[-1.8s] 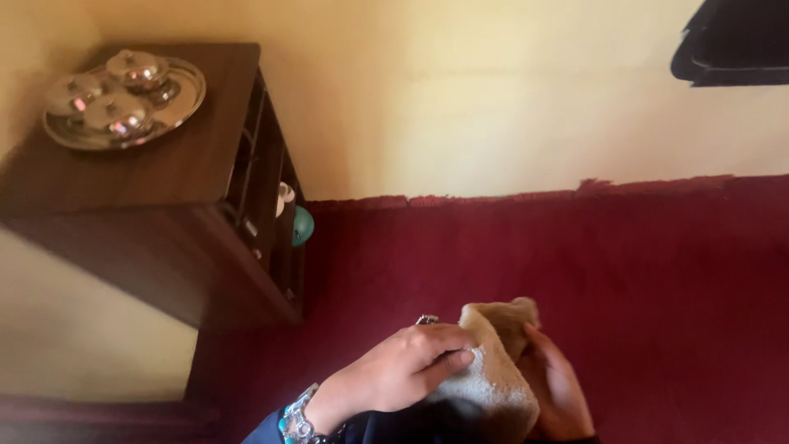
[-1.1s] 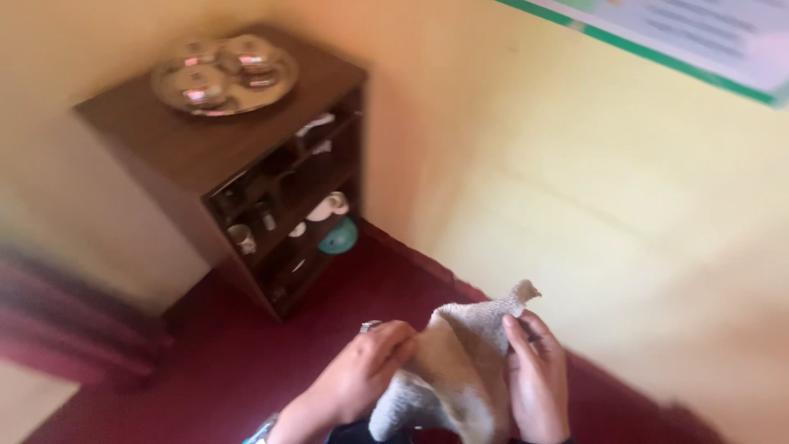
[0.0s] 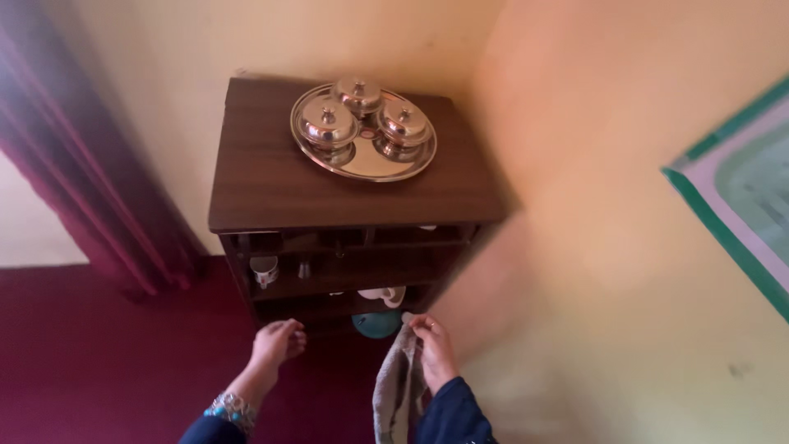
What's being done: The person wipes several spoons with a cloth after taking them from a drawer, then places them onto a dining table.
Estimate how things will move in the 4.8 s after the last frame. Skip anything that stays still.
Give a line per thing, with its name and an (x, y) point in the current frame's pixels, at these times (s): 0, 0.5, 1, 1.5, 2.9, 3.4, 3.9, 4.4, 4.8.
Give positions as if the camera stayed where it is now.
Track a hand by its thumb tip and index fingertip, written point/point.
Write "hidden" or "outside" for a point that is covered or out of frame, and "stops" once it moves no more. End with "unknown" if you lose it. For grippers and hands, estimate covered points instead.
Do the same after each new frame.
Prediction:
beige wiping cloth: (397, 385) (359, 338) (366, 338) (380, 376) (327, 434) (313, 415) (346, 429) (316, 425) (318, 397)
dark wooden drawer: (357, 238) (357, 238) (369, 287) (376, 299) (366, 308) stops
metal tea strainer: hidden hidden (346, 296) (346, 296) (340, 313) (345, 318) (339, 322) (337, 307) (330, 287)
left hand: (295, 319)/(302, 324) (297, 283)/(294, 289) (307, 295)/(305, 295) (303, 329)/(303, 332) (291, 368)/(294, 374) (304, 367)/(274, 333) (293, 363)/(277, 331) stops
right hand: (414, 325)/(413, 322) (397, 282)/(388, 293) (399, 291)/(399, 296) (408, 322)/(404, 327) (345, 373)/(334, 378) (337, 377)/(331, 383) (340, 386)/(339, 389) (335, 364)/(330, 363) (334, 336)/(334, 334)

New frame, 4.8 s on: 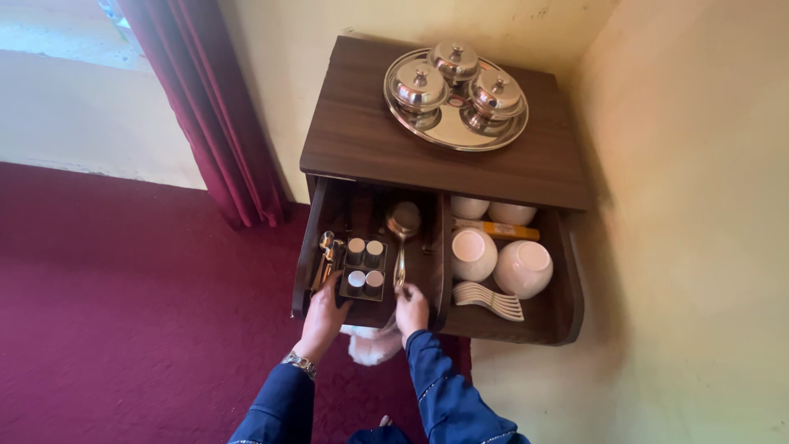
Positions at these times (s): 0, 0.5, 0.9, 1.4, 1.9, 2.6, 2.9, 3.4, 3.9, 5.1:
beige wiping cloth: (374, 343) (388, 359) (379, 341) (448, 383) (495, 387) (488, 374) (386, 405) outside outside outside
metal tea strainer: (402, 239) (401, 219) (403, 219) (403, 219) (403, 219) (403, 219) (403, 219) hidden hidden hidden
bunch of white soup spoons: (488, 300) (488, 300) (488, 300) (488, 300) (510, 286) (441, 326) (254, 417) outside outside outside
left hand: (351, 302)/(340, 271) (347, 304)/(334, 273) (353, 299)/(335, 269) (445, 328)/(456, 314) (488, 290)/(491, 276) (427, 360)/(433, 335) outside/(270, 419) outside outside outside
right hand: (398, 289)/(399, 288) (401, 257)/(399, 256) (403, 308)/(406, 304) (500, 345)/(493, 343) (539, 371)/(530, 366) (505, 380)/(500, 338) (398, 398)/(381, 351) outside outside outside

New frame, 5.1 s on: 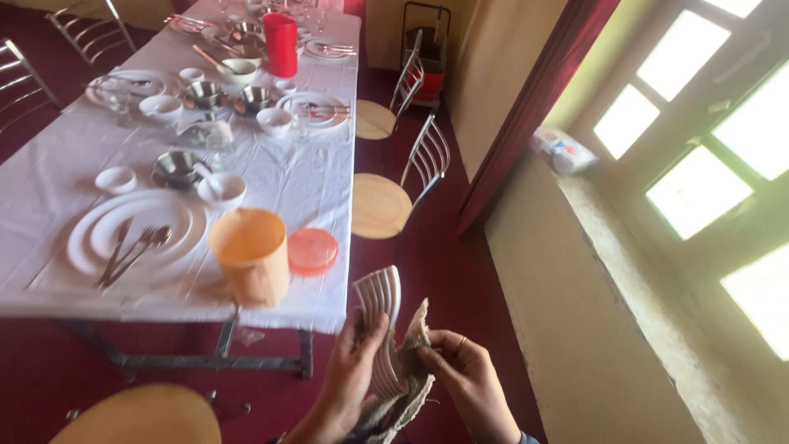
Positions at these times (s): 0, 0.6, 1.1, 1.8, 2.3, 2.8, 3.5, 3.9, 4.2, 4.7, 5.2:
beige wiping cloth: (404, 385) (390, 245) (404, 178) (390, 131) (365, 147) (359, 147) (358, 154) (355, 158) (354, 162) (351, 169) (358, 145)
bunch of white soup spoons: (383, 331) (360, 204) (374, 136) (354, 89) (339, 102) (319, 108) (321, 122) (321, 129) (322, 131) (309, 132) (302, 132)
left hand: (378, 319)/(384, 314) (351, 198)/(355, 205) (363, 134)/(359, 136) (352, 94)/(346, 102) (335, 111)/(328, 106) (319, 121)/(315, 121) (324, 137)/(319, 137) (316, 134)/(310, 133) (312, 124)/(307, 127) (305, 135)/(293, 143) (285, 148)/(296, 152)
right hand: (425, 351)/(416, 344) (402, 254)/(389, 220) (416, 141)/(403, 133) (359, 105)/(356, 113) (342, 121)/(344, 128) (335, 132)/(335, 130) (336, 143)/(338, 144) (335, 149)/(335, 147) (332, 154)/(334, 150) (325, 159)/(323, 159) (329, 133)/(324, 136)

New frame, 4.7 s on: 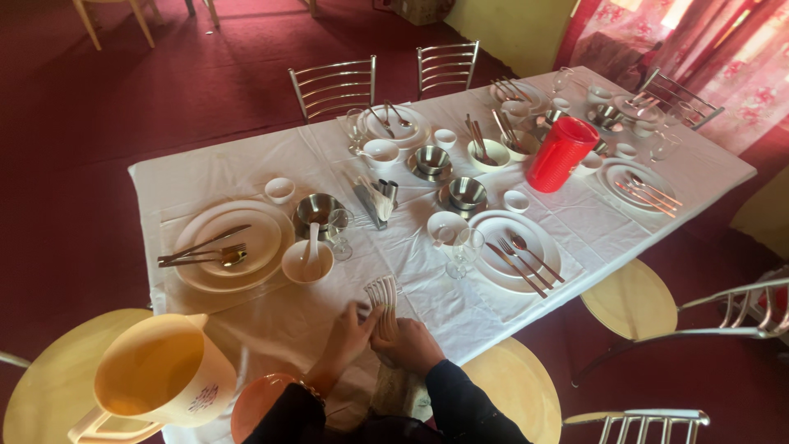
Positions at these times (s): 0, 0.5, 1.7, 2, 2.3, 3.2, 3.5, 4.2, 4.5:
beige wiping cloth: (398, 392) (393, 393) (401, 387) (393, 391) (396, 393) (413, 386) (409, 388) (390, 381) (381, 384)
bunch of white soup spoons: (385, 308) (355, 308) (366, 323) (360, 305) (354, 303) (340, 332) (329, 320) (309, 328) (309, 328)
single white soup spoon: hidden hidden hidden hidden hidden (400, 315) (392, 320) (368, 317) (352, 304)
left hand: (378, 307)/(364, 302) (355, 299)/(368, 310) (378, 309)/(376, 319) (369, 295)/(362, 313) (359, 288)/(351, 303) (352, 326)/(336, 317) (338, 323)/(320, 309) (361, 310)/(377, 309) (346, 301)/(368, 298)
right hand: (384, 348)/(381, 346) (371, 343)/(371, 337) (383, 322)/(387, 340) (365, 339)/(368, 349) (369, 352)/(378, 361) (400, 320)/(400, 331) (396, 323)/(394, 330) (392, 321)/(379, 313) (376, 351)/(357, 320)

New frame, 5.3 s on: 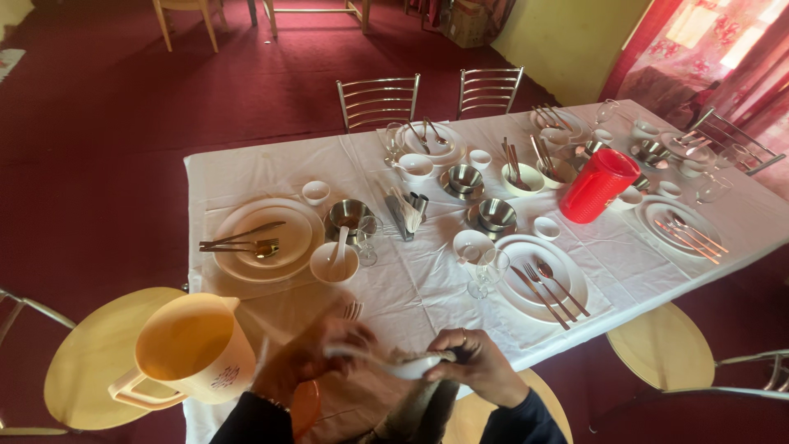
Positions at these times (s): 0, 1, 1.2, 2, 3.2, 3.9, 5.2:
beige wiping cloth: (422, 405) (415, 368) (408, 374) (433, 370) (428, 353) (435, 367) (425, 352)
single white soup spoon: (394, 365) (409, 318) (406, 298) (428, 319) (425, 298) (430, 307) (445, 282)
left hand: (329, 295)/(364, 329) (399, 341)/(404, 346) (401, 327)/(402, 331) (413, 336)/(405, 330) (417, 317)/(409, 315) (418, 322)/(410, 315) (430, 327)/(429, 325)
right hand: (429, 377)/(430, 360) (440, 312)/(422, 301) (443, 334)/(420, 305) (456, 314)/(447, 296) (440, 290)/(434, 292) (450, 298)/(453, 288) (439, 300)/(432, 296)

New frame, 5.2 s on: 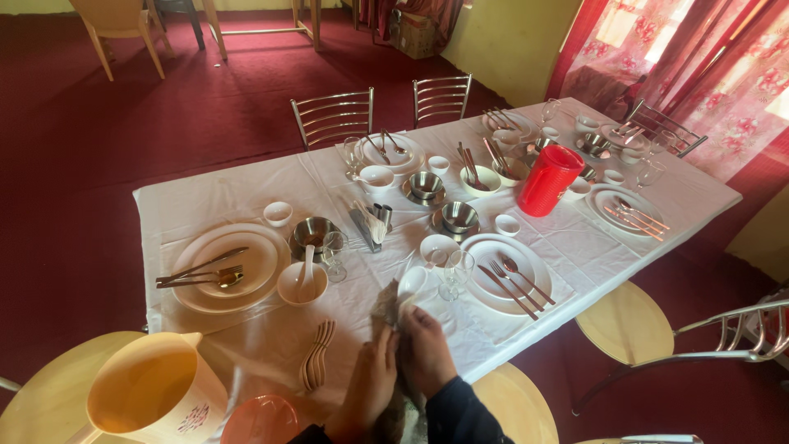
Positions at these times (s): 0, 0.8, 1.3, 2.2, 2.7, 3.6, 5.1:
beige wiping cloth: (394, 364) (369, 390) (347, 388) (363, 395) (347, 409) outside outside
single white soup spoon: (408, 291) (363, 300) (332, 295) (316, 282) (300, 301) outside outside
left hand: (397, 337)/(397, 335) (358, 299)/(354, 300) (322, 285)/(317, 288) (326, 299)/(333, 306) (302, 320)/(312, 325) outside outside
right hand: (404, 310)/(397, 306) (366, 323)/(362, 330) (336, 341)/(335, 348) (356, 341)/(355, 340) (337, 368)/(331, 347) outside outside

